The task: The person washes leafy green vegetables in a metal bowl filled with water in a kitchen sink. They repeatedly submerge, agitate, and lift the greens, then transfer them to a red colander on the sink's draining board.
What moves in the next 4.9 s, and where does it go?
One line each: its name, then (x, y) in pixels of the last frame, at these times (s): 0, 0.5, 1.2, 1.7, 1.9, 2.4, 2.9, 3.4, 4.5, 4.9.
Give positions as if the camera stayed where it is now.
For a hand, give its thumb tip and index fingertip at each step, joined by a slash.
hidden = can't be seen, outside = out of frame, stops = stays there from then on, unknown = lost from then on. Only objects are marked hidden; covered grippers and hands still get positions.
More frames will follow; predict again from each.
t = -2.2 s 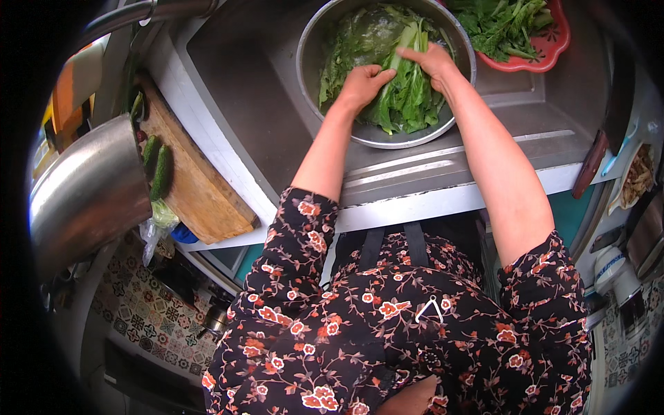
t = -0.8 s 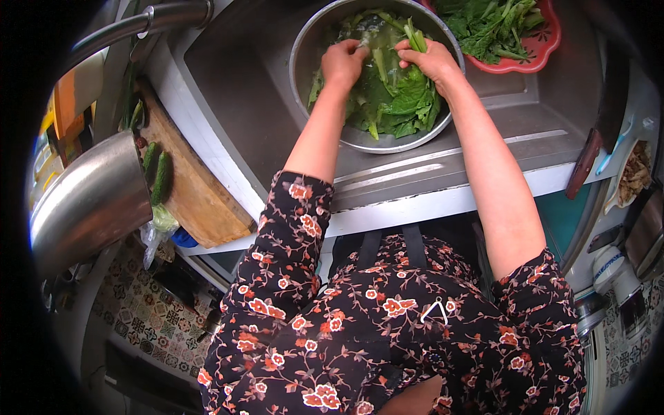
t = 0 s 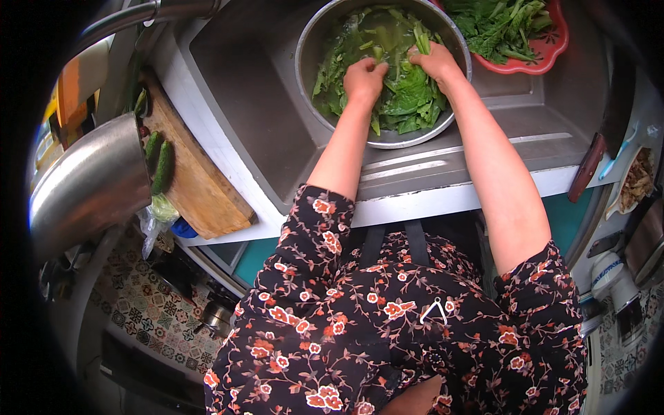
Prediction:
bunch of leafy greens: (414, 85) (410, 77) (416, 78) (413, 94) (412, 95) (420, 86) (409, 85) (414, 86) (407, 71) (411, 80)
left hand: (384, 65)/(378, 67) (387, 60)/(381, 51) (386, 68)/(392, 69) (385, 78)/(389, 85) (392, 85)/(388, 94) (394, 51)/(379, 45) (377, 52)/(373, 46) (383, 42)/(375, 42) (347, 61)/(337, 60) (383, 69)/(369, 59)
right hand: (408, 56)/(410, 50) (388, 42)/(390, 43) (394, 48)/(385, 38) (404, 51)/(406, 46) (407, 48)/(408, 48) (401, 58)/(401, 56) (390, 50)/(394, 46) (410, 45)/(407, 41) (394, 45)/(388, 39) (393, 41)/(396, 40)

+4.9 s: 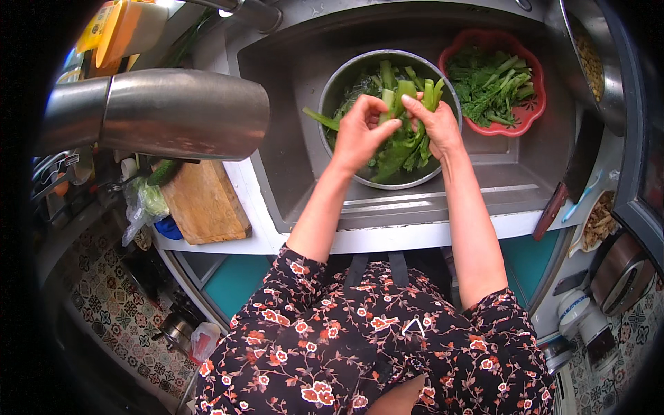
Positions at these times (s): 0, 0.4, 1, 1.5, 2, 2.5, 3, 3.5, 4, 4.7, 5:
bunch of leafy greens: (413, 133) (424, 154) (402, 148) (400, 150) (397, 148) (398, 148) (405, 142) (410, 138) (406, 143) (408, 142) (412, 135)
left hand: (394, 121)/(384, 111) (354, 109)/(350, 87) (399, 119)/(400, 121) (400, 132)/(401, 131) (396, 129)/(395, 135) (386, 143)/(381, 143) (367, 150)/(369, 135) (373, 122)/(371, 122) (395, 132)/(395, 136) (397, 92)/(392, 92) (383, 89)/(383, 88)
right hand: (407, 100)/(407, 99) (426, 105)/(419, 114) (406, 102)/(405, 100) (410, 100)/(409, 107) (409, 102)/(407, 109) (411, 105)/(412, 106) (413, 97)/(410, 101) (400, 105)/(397, 105) (408, 102)/(407, 106) (406, 107)/(407, 107) (407, 95)/(402, 87)

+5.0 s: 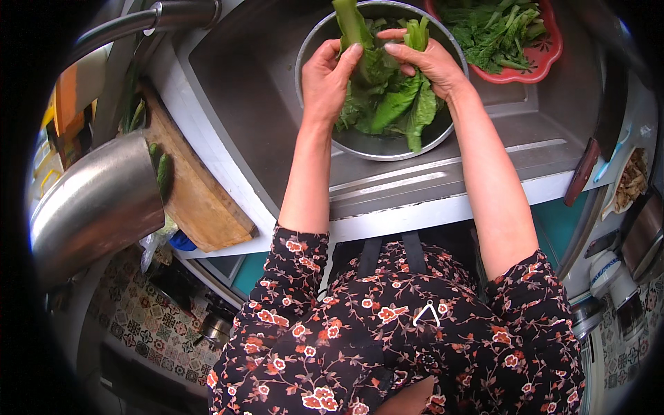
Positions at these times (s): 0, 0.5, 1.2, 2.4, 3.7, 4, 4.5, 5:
bunch of leafy greens: (411, 93) (406, 102) (411, 90) (480, 72) (500, 34) stops
left hand: (360, 49)/(360, 47) (386, 94)/(387, 97) (384, 104)/(380, 97) (382, 82)/(379, 77) (387, 86)/(373, 78) (380, 79)/(384, 82) (388, 80)/(394, 89) (387, 72)/(390, 72)
right hand: (390, 50)/(383, 42) (397, 54)/(399, 57) (409, 40)/(409, 43) (555, 71)/(548, 70) (382, 62)/(383, 66) (395, 47)/(389, 57) (380, 60)/(382, 61) (390, 45)/(386, 47)

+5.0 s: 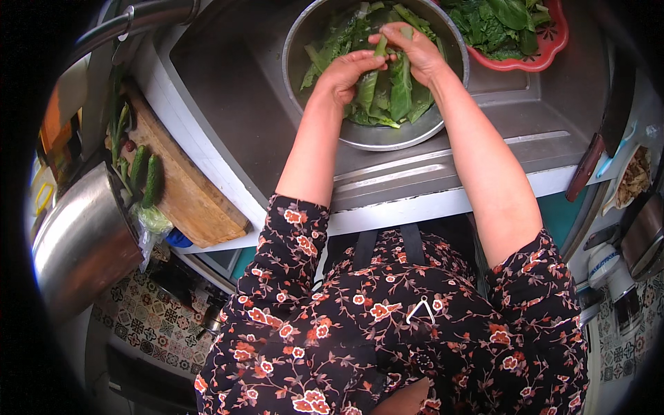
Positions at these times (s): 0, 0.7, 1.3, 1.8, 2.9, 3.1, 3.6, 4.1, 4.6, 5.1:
bunch of leafy greens: (400, 87) (393, 88) (395, 87) (405, 93) (394, 87) (396, 90) (397, 90) (400, 90) (391, 86) (387, 65)
left hand: (383, 57)/(386, 57) (385, 67)/(384, 64) (381, 80)/(372, 79) (388, 56)/(373, 47) (379, 70)/(386, 75) (384, 67)/(389, 73) (384, 73)/(385, 75) (392, 67)/(390, 67) (332, 71)/(320, 72) (356, 51)/(361, 54)
right hand: (386, 29)/(382, 31) (384, 35)/(380, 34) (398, 37)/(384, 45) (393, 43)/(398, 55) (385, 40)/(385, 39) (390, 38)/(391, 43) (395, 40)/(394, 43) (392, 44)/(391, 49) (394, 46)/(394, 45) (363, 35)/(363, 35)

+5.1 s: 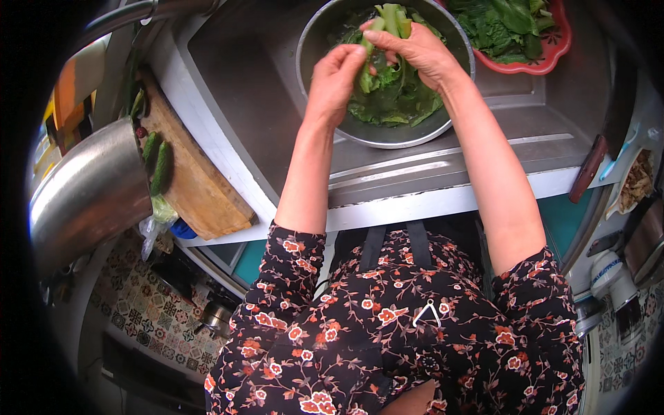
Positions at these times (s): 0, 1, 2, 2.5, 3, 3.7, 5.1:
bunch of leafy greens: (396, 64) (407, 87) (405, 85) (406, 92) (408, 86) (403, 82) (404, 80)
left hand: (367, 50)/(371, 53) (397, 61)/(398, 67) (390, 103)/(383, 103) (376, 38)/(366, 28) (378, 46)/(371, 36) (384, 55)/(382, 52) (366, 81)/(372, 70)
right hand: (374, 35)/(375, 36) (402, 43)/(405, 46) (407, 42)/(402, 43) (406, 40)/(405, 49) (402, 48)/(400, 43) (387, 40)/(389, 38) (400, 38)/(404, 41)

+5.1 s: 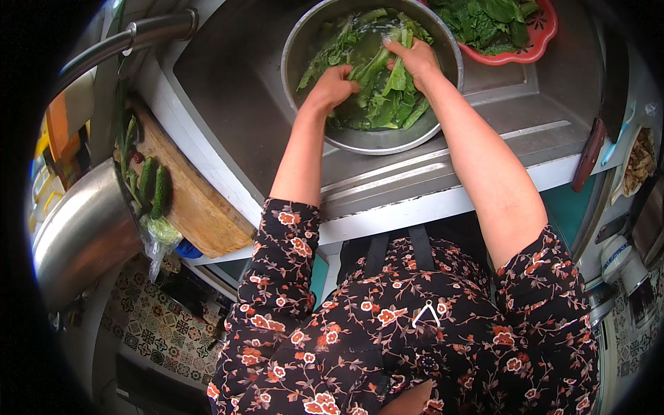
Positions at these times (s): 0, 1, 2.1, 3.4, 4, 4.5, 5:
left hand: (356, 88)/(361, 75) (385, 66)/(388, 67) (375, 87)/(372, 89) (377, 89)/(372, 83) (378, 72)/(378, 62) (384, 75)/(385, 68) (390, 72)/(396, 80)
right hand: (386, 41)/(390, 43) (383, 49)/(388, 44) (389, 37)/(388, 40) (562, 249)/(562, 232) (507, 168)/(506, 154) (375, 51)/(381, 41) (395, 38)/(385, 46)

